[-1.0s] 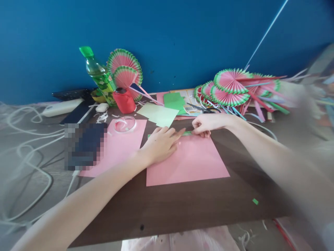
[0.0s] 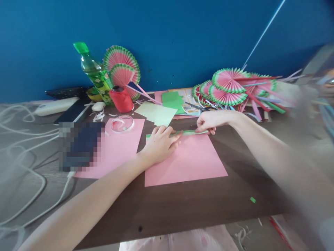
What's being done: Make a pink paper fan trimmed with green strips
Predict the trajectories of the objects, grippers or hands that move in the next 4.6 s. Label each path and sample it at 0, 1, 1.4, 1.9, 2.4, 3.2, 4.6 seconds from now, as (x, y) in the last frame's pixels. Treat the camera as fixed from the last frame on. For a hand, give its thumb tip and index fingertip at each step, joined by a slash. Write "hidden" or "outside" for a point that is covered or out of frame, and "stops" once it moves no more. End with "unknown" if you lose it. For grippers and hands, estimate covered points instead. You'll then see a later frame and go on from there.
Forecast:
pink paper sheet: (183, 158) (183, 158) (183, 157) (181, 157) (181, 157) (175, 143) (174, 141)
thin green paper strip: (181, 132) (181, 132) (180, 132) (180, 133) (180, 133) (174, 124) hidden
left hand: (177, 142)/(182, 133) (177, 143)/(182, 135) (177, 144)/(180, 137) (177, 143)/(179, 137) (176, 142)/(178, 138) (169, 139)/(172, 126) (152, 107)/(157, 105)
right hand: (197, 133)/(205, 133) (206, 132)/(217, 128) (188, 133)/(204, 130) (198, 135)/(208, 128) (192, 137)/(206, 132) (186, 115)/(181, 112) (203, 88)/(185, 91)

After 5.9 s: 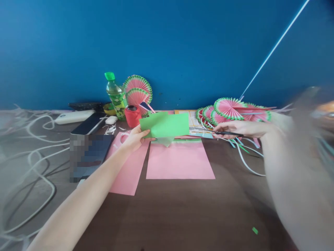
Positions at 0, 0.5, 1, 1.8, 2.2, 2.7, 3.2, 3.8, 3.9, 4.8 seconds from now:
black-handled scissors: (217, 132) (204, 138) stops
right hand: (219, 136)/(211, 135) (210, 143)/(202, 141) (209, 144)/(201, 142) (207, 145)/(200, 142) (207, 145)/(200, 142) (206, 145)/(201, 143) (206, 145)/(201, 143) (206, 146)/(202, 144) stops

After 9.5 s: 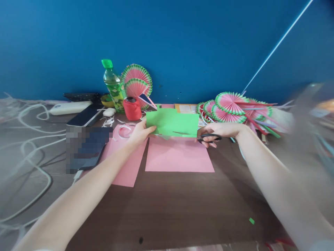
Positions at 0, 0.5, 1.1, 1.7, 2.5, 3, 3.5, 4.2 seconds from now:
left hand: (158, 128)/(158, 120) (160, 129)/(159, 121) (159, 128)/(159, 121) (161, 127)/(160, 122) (164, 127)/(162, 123) (164, 128)/(163, 122) (164, 128)/(163, 124) (166, 128)/(165, 125)
right hand: (201, 141)/(197, 144) (200, 143)/(195, 144) (201, 141)/(196, 143) (202, 141)/(198, 142) (198, 142)/(190, 139) (197, 144)/(187, 139) (196, 141)/(193, 138) (195, 143)/(195, 134)

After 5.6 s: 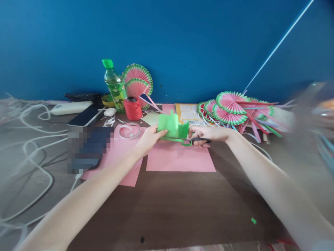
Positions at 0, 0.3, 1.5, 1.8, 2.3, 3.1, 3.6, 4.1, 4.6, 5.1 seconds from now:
green paper sheet: (173, 127) (173, 127) (174, 129) (173, 129) (174, 130) (171, 129) (173, 128) (174, 132) (175, 133) (183, 146)
black-handled scissors: (189, 140) (189, 140) (189, 142) (188, 143) (187, 143) (199, 137) (205, 126) (202, 114) (202, 120) (189, 128)
thin green paper strip: (178, 141) (179, 141) (181, 144) (181, 144) (182, 145) (195, 139) (200, 126) (197, 131) (194, 135) (191, 140)
left hand: (171, 131)/(170, 127) (170, 130)/(170, 127) (172, 134)/(172, 132) (171, 135)/(172, 133) (172, 135)/(173, 134) (160, 132)/(160, 129) (157, 131)/(159, 126) (158, 133)/(160, 128) (158, 133)/(160, 129) (166, 140)/(170, 138)
right hand: (192, 146)/(190, 139) (193, 145)/(191, 139) (191, 147)/(195, 140) (189, 148)/(194, 140) (190, 150)/(193, 140) (203, 142)/(204, 138) (210, 130)/(205, 127) (203, 121)/(203, 114) (209, 130)/(203, 119) (192, 132)/(188, 130)

